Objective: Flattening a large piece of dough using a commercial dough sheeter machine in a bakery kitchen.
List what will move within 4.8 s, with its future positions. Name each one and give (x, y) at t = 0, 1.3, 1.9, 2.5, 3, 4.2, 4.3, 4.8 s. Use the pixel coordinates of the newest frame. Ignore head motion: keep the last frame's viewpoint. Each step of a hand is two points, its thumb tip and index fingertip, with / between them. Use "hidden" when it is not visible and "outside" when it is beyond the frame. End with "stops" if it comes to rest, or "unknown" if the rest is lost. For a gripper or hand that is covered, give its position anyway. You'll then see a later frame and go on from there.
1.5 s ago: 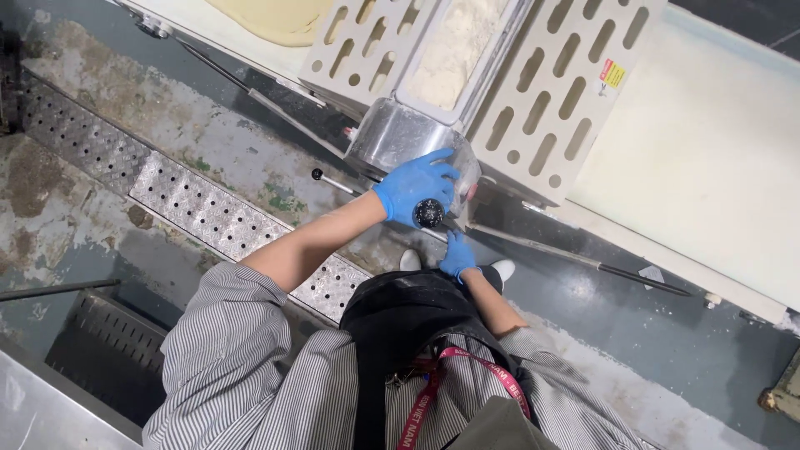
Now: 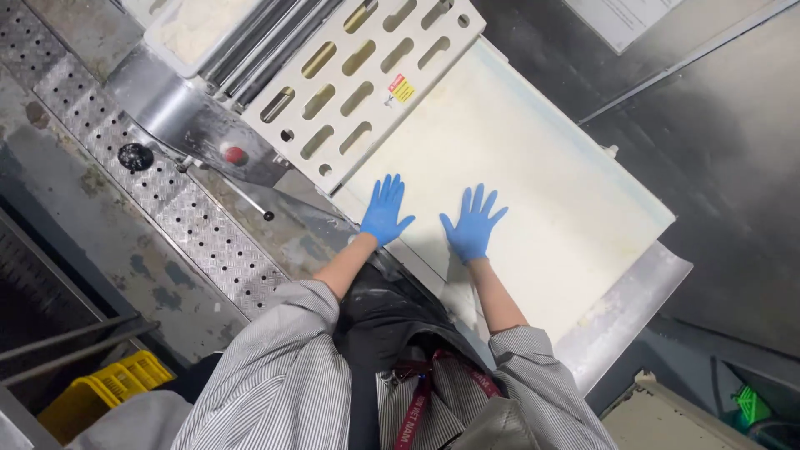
large pale yellow dough sheet: (328, 69) (426, 149) (435, 160) (459, 163) (472, 191) (491, 203) (495, 205) (571, 250)
metal direction lever bar with small black knobs: (231, 188) (231, 188) (231, 188) (231, 188) (210, 176) (227, 183) stops
left hand: (413, 217)/(401, 181) (455, 234)/(452, 201) (488, 248)/(478, 219) (283, 187)/(265, 175) (247, 183)/(251, 192) (385, 137)/(382, 134) (403, 143)/(391, 134) (508, 254)/(521, 238)
right hand: (440, 216)/(468, 190) (483, 195)/(500, 184) (506, 188)/(511, 181) (399, 190)/(414, 159) (448, 204)/(485, 190) (529, 249)/(569, 244) (531, 248)/(570, 243) (565, 254)/(585, 243)

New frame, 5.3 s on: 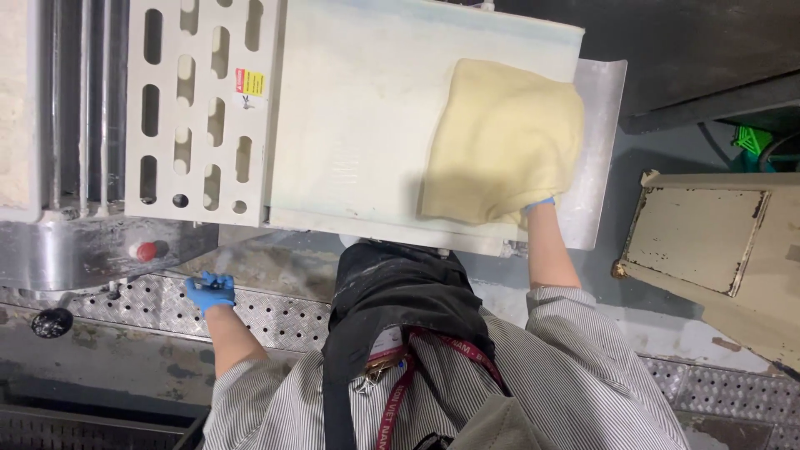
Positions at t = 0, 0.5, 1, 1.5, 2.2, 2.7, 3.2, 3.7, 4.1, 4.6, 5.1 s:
large pale yellow dough sheet: (502, 140) (465, 130) (428, 136) (437, 165) (458, 171) (471, 165) (447, 170) (456, 176) (458, 172) (460, 173) (449, 169)
metal direction lever bar with small black knobs: (144, 275) (147, 270) (184, 283) stops
left hand: (201, 261)/(193, 264) (198, 260)/(205, 269) (272, 287)/(267, 302) (472, 142)/(482, 119) (505, 159)/(504, 133) (474, 179)/(479, 169) (480, 175)/(495, 145) (511, 165)/(510, 140) (472, 146)/(462, 121) (504, 172)/(547, 143) (480, 140)/(495, 122)
right hand: (487, 144)/(495, 122) (428, 143)/(431, 126) (439, 178)/(439, 166) (440, 223)/(440, 208) (563, 213)/(557, 207) (568, 154)/(572, 150) (495, 187)/(500, 182) (492, 230)/(495, 220) (467, 221)/(494, 225) (502, 210)/(526, 216) (492, 201)/(508, 184)

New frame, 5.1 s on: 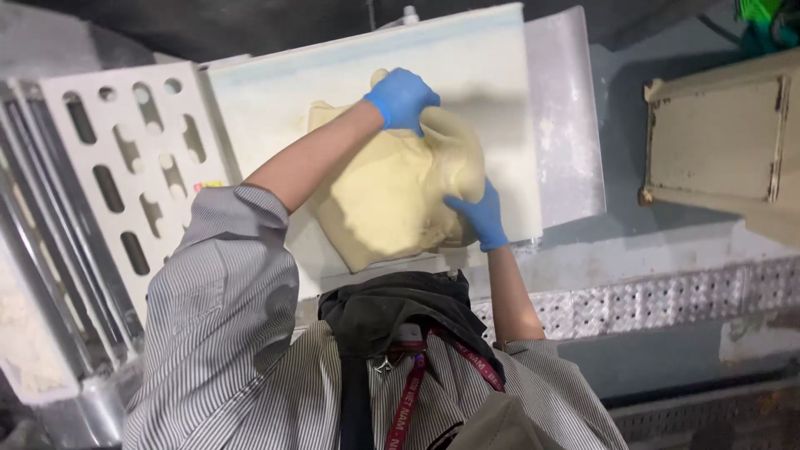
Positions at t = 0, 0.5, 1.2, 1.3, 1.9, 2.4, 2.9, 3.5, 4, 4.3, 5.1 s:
large pale yellow dough sheet: (394, 181) (284, 96) (349, 147) (348, 151) (356, 161) (343, 165) (357, 170) (330, 182) stops
thickness lever with large black ball knob: outside outside outside outside outside outside outside outside outside (32, 430) (53, 428)
left hand: (418, 138)/(428, 113) (196, 85)/(181, 68) (290, 136)/(275, 133) (287, 133)/(283, 131) (298, 160)/(276, 162) (341, 221)/(296, 207) (357, 341)/(335, 340) outside outside (15, 415)/(19, 420) (183, 373)/(161, 355)
right hand: (446, 198)/(459, 173) (359, 154)/(376, 130) (389, 120)/(405, 126) (382, 135)/(402, 139) (407, 177)/(425, 173) (389, 187)/(405, 156) (278, 208)/(262, 169) (303, 298)/(294, 271) (288, 286)/(283, 271) (271, 263)/(272, 254) (253, 298)/(261, 285)

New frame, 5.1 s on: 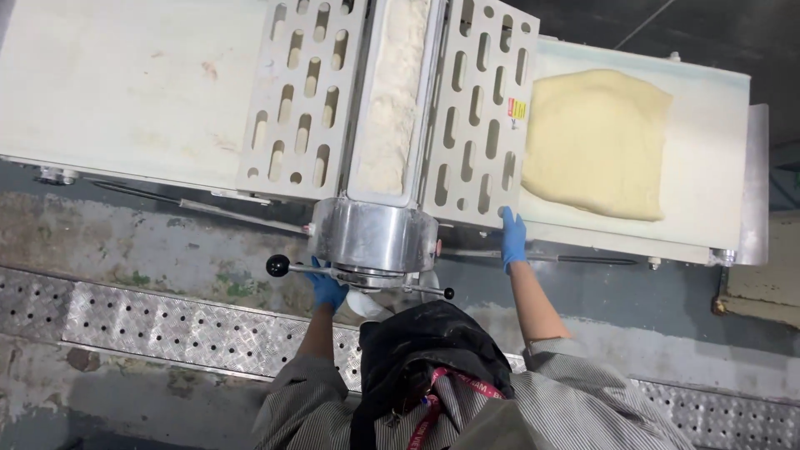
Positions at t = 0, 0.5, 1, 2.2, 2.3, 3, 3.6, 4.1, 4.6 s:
thickness lever with large black ball knob: (278, 265) (278, 265) (279, 264) (275, 264) (269, 264) (271, 273) (272, 263) (285, 270) (308, 282)
metal direction lever bar with small black knobs: (381, 283) (381, 283) (381, 283) (370, 282) (366, 280) (391, 309) (391, 309) (364, 276) (378, 283)
left hand: (351, 284)/(337, 259) (226, 270)/(239, 246) (272, 238)/(274, 248) (266, 240)/(272, 251) (263, 241)/(268, 251) (254, 246)/(271, 251) (254, 237)/(272, 242) (264, 243)/(286, 251) (285, 259)/(299, 266)
right hand: (507, 207)/(500, 207) (505, 208)/(492, 206) (509, 209)/(496, 205) (418, 298)/(423, 289) (420, 297)/(424, 290) (439, 273)/(434, 278) (430, 226)/(430, 229) (413, 286)/(408, 273) (419, 292)/(416, 284)

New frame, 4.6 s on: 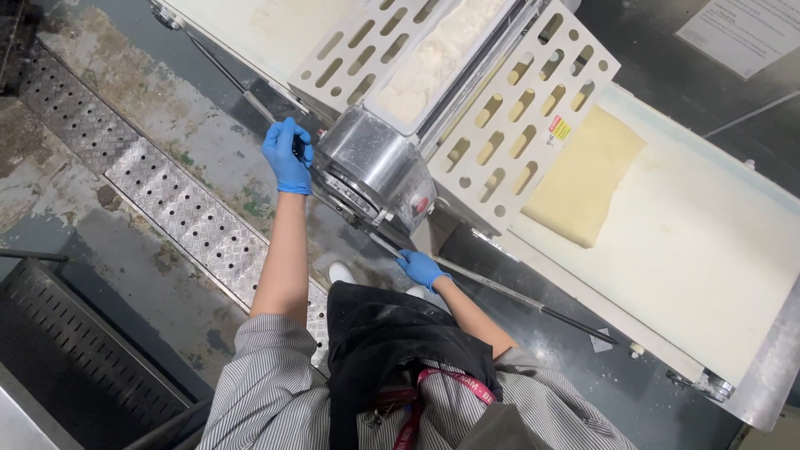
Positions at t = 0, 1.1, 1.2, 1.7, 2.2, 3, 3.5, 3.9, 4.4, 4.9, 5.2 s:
thickness lever with large black ball knob: (294, 145) (292, 147) (293, 146) (296, 153) (308, 158) (307, 158) (307, 158) (308, 161) (322, 172) (318, 165) (318, 167)
left hand: (287, 119)/(296, 135) (285, 119)/(294, 136) (284, 118)/(294, 136) (289, 123)/(298, 143) (307, 133)/(317, 151) (305, 132)/(316, 151) (305, 133)/(314, 151) (305, 132)/(316, 151) (325, 149)/(333, 167) (341, 160)/(341, 172) (342, 163)/(340, 173)
right hand: (396, 259)/(397, 253) (397, 261)/(399, 253) (397, 261)/(399, 254) (402, 268)/(402, 260) (403, 269)/(399, 245) (389, 284)/(397, 245) (388, 283)/(397, 245) (389, 282)/(396, 244) (395, 265)/(402, 259) stops

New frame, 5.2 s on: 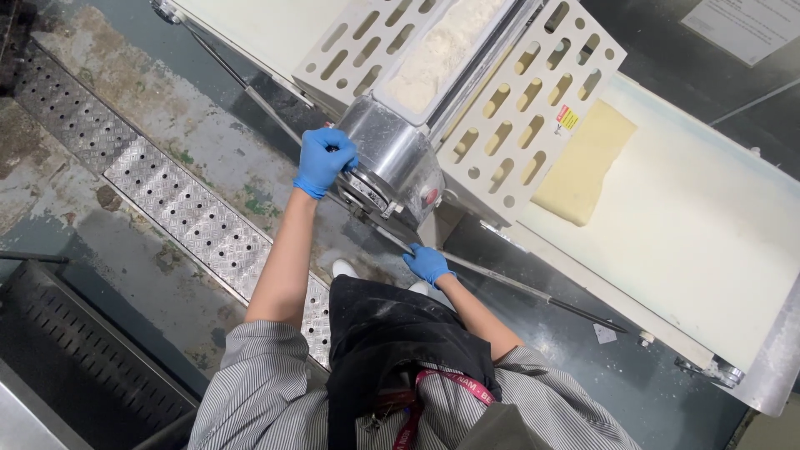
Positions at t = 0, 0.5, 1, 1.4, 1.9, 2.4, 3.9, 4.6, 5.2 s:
thickness lever with large black ball knob: (330, 151) (330, 151) (332, 153) (331, 154) (343, 166) (342, 162) (340, 161) (354, 169) (355, 172)
metal direction lever bar with small black knobs: (369, 224) (371, 223) (366, 218) (363, 219) (357, 214) (356, 212) (359, 212) (367, 219) (366, 220)
left hand: (355, 147)/(352, 158) (350, 142)/(346, 156) (377, 160)/(370, 142) (376, 169)/(370, 147) (378, 170)/(337, 120) (385, 173)/(336, 119) (387, 175)/(335, 122) (388, 176)/(337, 128) (393, 181)/(368, 135)
right hand: (403, 255)/(410, 248) (403, 255)/(410, 248) (403, 255)/(411, 249) (401, 257)/(410, 247) (401, 265)/(405, 228) (397, 272)/(405, 232) (397, 270)/(405, 233) (401, 260)/(409, 244) (401, 257)/(409, 243)

